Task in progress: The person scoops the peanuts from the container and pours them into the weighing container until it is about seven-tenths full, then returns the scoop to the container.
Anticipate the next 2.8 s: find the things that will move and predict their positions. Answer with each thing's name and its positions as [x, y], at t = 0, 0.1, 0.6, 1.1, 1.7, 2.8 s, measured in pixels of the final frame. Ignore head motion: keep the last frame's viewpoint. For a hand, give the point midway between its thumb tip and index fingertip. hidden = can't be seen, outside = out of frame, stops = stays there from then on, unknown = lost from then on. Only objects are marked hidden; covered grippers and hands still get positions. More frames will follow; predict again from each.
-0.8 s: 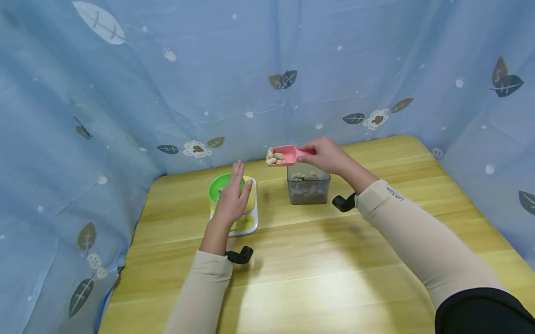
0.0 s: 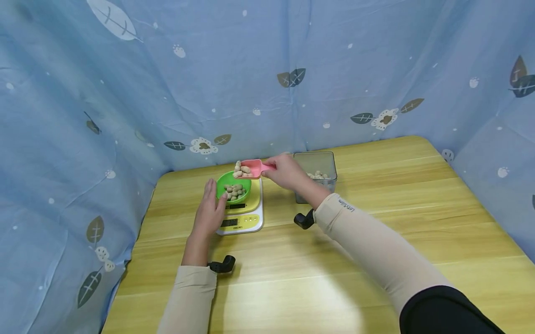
pink plastic scoop: [252, 168] [251, 170] [251, 174] [249, 176] [252, 174] [310, 153]
scoopful of peanuts: [242, 170] [241, 171] [242, 177] [241, 183] [237, 188] [237, 188]
right hand: [258, 170] [257, 171] [256, 176] [258, 176] [262, 171] [319, 156]

